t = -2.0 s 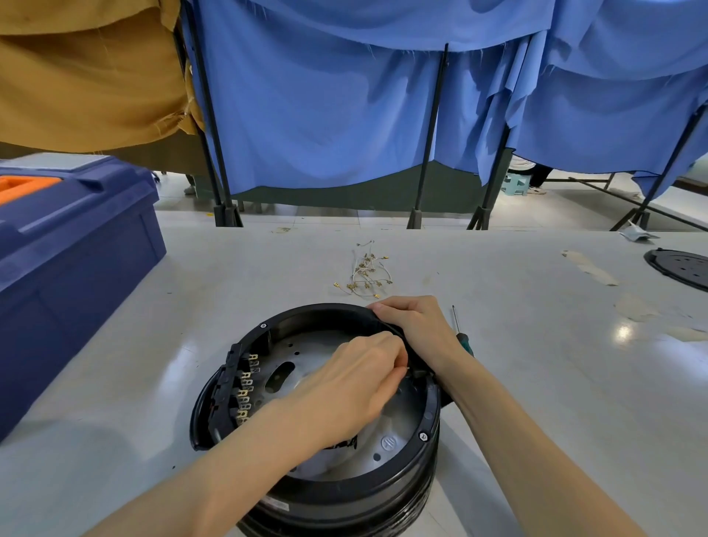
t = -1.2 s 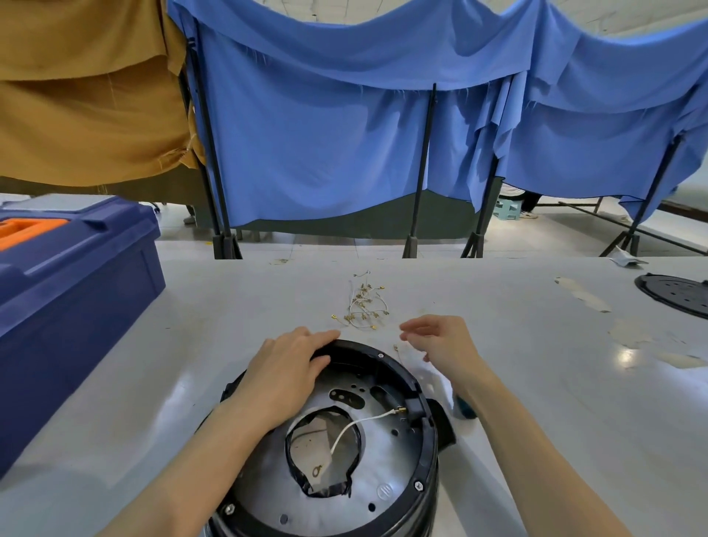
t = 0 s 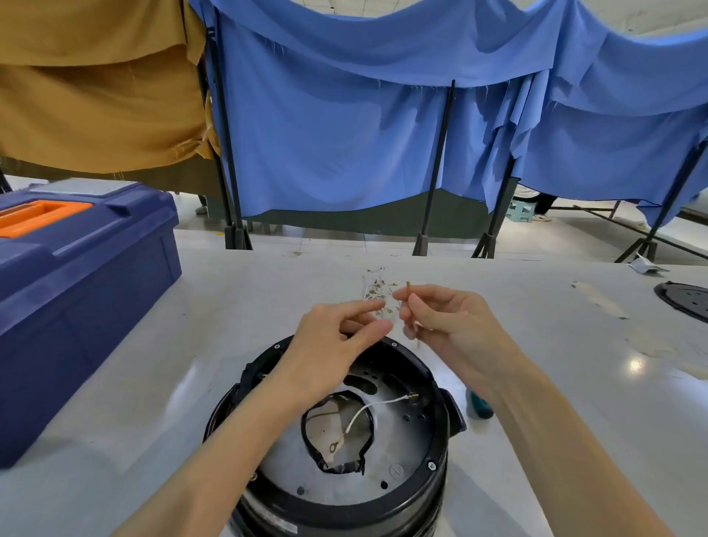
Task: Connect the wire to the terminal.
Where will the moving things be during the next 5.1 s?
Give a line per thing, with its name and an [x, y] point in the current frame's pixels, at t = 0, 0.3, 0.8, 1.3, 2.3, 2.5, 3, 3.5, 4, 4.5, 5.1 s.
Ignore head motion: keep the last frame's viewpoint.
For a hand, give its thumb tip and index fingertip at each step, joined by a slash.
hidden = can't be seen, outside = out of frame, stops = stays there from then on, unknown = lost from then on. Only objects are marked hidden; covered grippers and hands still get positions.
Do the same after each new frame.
short white wire with ring terminal: [413, 313] [385, 330] [380, 319] [376, 319] [404, 413] [408, 409] stops
left hand: [392, 321]/[399, 302] [386, 312]/[383, 293] [384, 323]/[384, 308] [376, 324]/[373, 319] [401, 406]/[402, 409] [408, 405]/[404, 404] [401, 405]/[399, 404] [390, 401]/[401, 393] [386, 402]/[401, 397] [391, 398]/[400, 376] [402, 392]/[404, 379]
right hand: [404, 303]/[391, 299] [383, 314]/[374, 306] [371, 328]/[368, 323] [378, 331]/[367, 329] [386, 339]/[377, 336] stops

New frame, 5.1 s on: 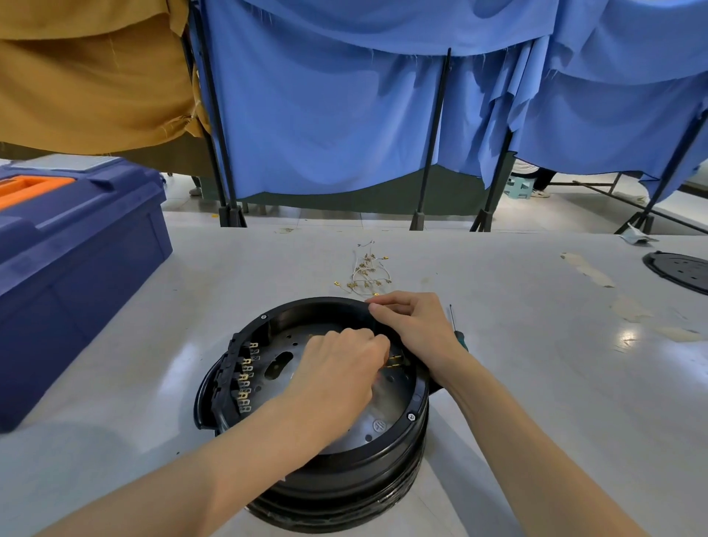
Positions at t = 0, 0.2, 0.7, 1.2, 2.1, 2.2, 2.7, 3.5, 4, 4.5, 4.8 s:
round black cooker base: [321, 407] [319, 407] [320, 408] [319, 406] [310, 402] [311, 404] [308, 404] [307, 405] [309, 403] [309, 401] [321, 396]
short white wire with ring terminal: [391, 365] [397, 364] hidden hidden [373, 373] [381, 373] [381, 377] [334, 355] [370, 351] stops
left hand: [384, 353]/[386, 341] [355, 392]/[361, 387] [364, 356]/[361, 373] [365, 360]/[365, 378] [388, 380]/[376, 384] [386, 376]/[380, 382] [383, 371]/[383, 379] [386, 376]/[387, 374] [367, 348]/[363, 380] [372, 364]/[371, 332] [291, 308]/[289, 289]
right hand: [371, 307]/[364, 304] [370, 306]/[364, 304] [370, 306]/[365, 303] [372, 306]/[365, 304] [371, 309]/[367, 309] [372, 308]/[368, 307] [371, 308]/[368, 308] [370, 308]/[368, 310] [363, 314]/[366, 313] [366, 319]/[362, 302] [372, 321]/[364, 304]

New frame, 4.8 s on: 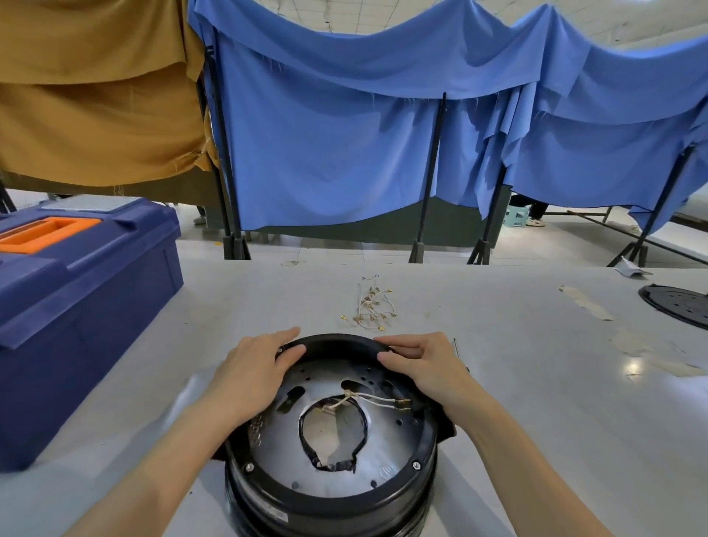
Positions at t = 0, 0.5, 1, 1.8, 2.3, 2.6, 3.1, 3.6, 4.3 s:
round black cooker base: [332, 434] [358, 426] [357, 412] [359, 416] [359, 419] stops
white wire harness with several brass connectors: [373, 307] [373, 307] [373, 307] [410, 273] [422, 261] [412, 265] [399, 312] [358, 338] [318, 334]
left hand: [301, 344]/[299, 325] [317, 341]/[322, 330] [318, 338]/[328, 329] [317, 338]/[327, 329] [323, 332]/[328, 335] [329, 299]/[329, 307] [316, 292]/[316, 289] [316, 256]/[328, 256] [396, 312]/[407, 316]
right hand: [380, 357]/[372, 340] [398, 332]/[395, 345] [391, 318]/[385, 308] [429, 271]/[427, 270] [443, 258]/[437, 257] [433, 271]/[423, 266] [427, 297]/[416, 303] [405, 345]/[398, 339] [411, 314]/[398, 317]

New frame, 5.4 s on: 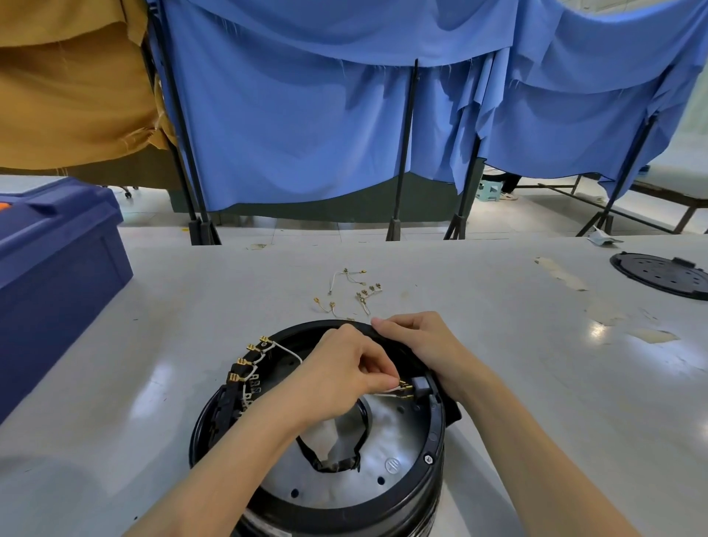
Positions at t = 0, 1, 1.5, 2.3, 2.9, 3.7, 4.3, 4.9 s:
white wire harness with several brass connectors: [282, 350] [284, 354] [283, 354] [307, 375] [299, 369] [296, 362] [307, 376] [277, 364]
left hand: [397, 381]/[399, 385] [396, 377]/[399, 382] [396, 379]/[400, 382] [386, 391]/[390, 383] [368, 382]/[386, 392] [386, 379]/[389, 391] [363, 327]/[362, 336] [278, 349]/[270, 349]
right hand: [370, 320]/[371, 346] [372, 321]/[371, 346] [371, 320]/[372, 346] [370, 321]/[370, 342] [370, 321]/[371, 344] [371, 323]/[375, 349] [366, 335]/[367, 337] [364, 329]/[365, 337]

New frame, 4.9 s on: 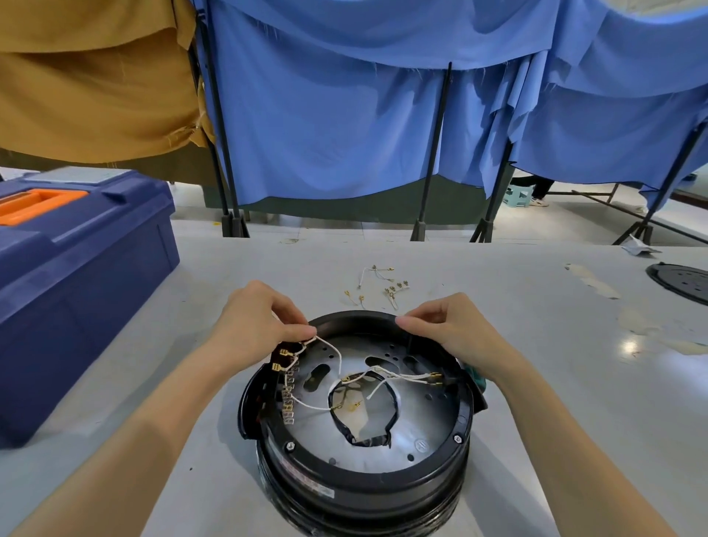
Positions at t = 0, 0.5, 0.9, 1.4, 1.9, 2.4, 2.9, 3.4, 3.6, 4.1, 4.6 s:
white wire harness with several brass connectors: [315, 345] [326, 341] [342, 330] [351, 375] [350, 387] [315, 398] [310, 396] stops
left hand: [316, 332]/[310, 331] [338, 315]/[334, 314] [360, 311]/[349, 311] [351, 408]/[340, 392] [312, 329]/[303, 327] [279, 324]/[274, 349] [270, 347]/[274, 357] [257, 354]/[275, 365] [252, 354]/[273, 362] [250, 357]/[276, 369] [252, 361]/[274, 379]
right hand: [396, 319]/[396, 327] [337, 333]/[329, 327] [360, 303]/[359, 322] [352, 351]/[354, 362] [352, 359]/[352, 368] [316, 372]/[316, 378] [315, 376]/[316, 381] [318, 372]/[314, 377] [319, 371]/[313, 376] [324, 361]/[311, 363] [322, 359]/[307, 366]

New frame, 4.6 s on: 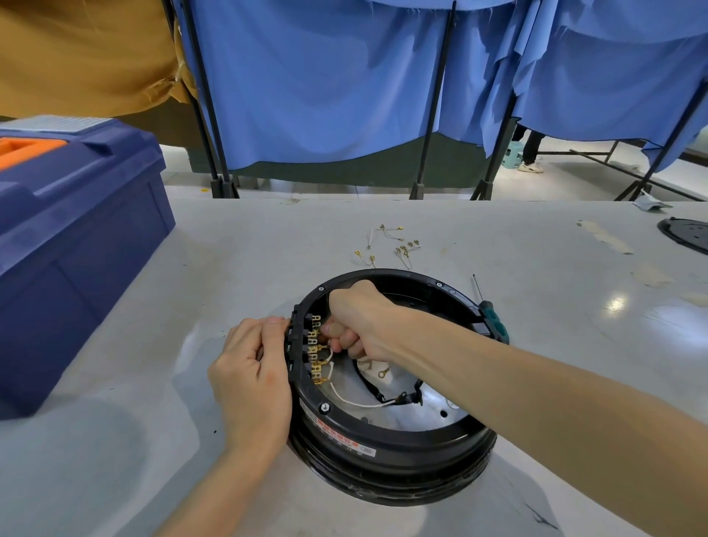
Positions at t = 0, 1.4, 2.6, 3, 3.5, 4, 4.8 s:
round black cooker base: [389, 383] [396, 386] [405, 388] stops
left hand: [271, 322]/[296, 339] [272, 334]/[295, 363] [274, 343]/[297, 368] [276, 347]/[299, 371] [273, 346]/[294, 377] [306, 355]/[302, 377] [300, 354]/[305, 381]
right hand: [343, 318]/[328, 326] [337, 348]/[334, 350] [339, 350]/[336, 358] [337, 358]/[343, 363] [333, 357]/[341, 366] [328, 371]/[348, 378] [339, 369]/[356, 377]

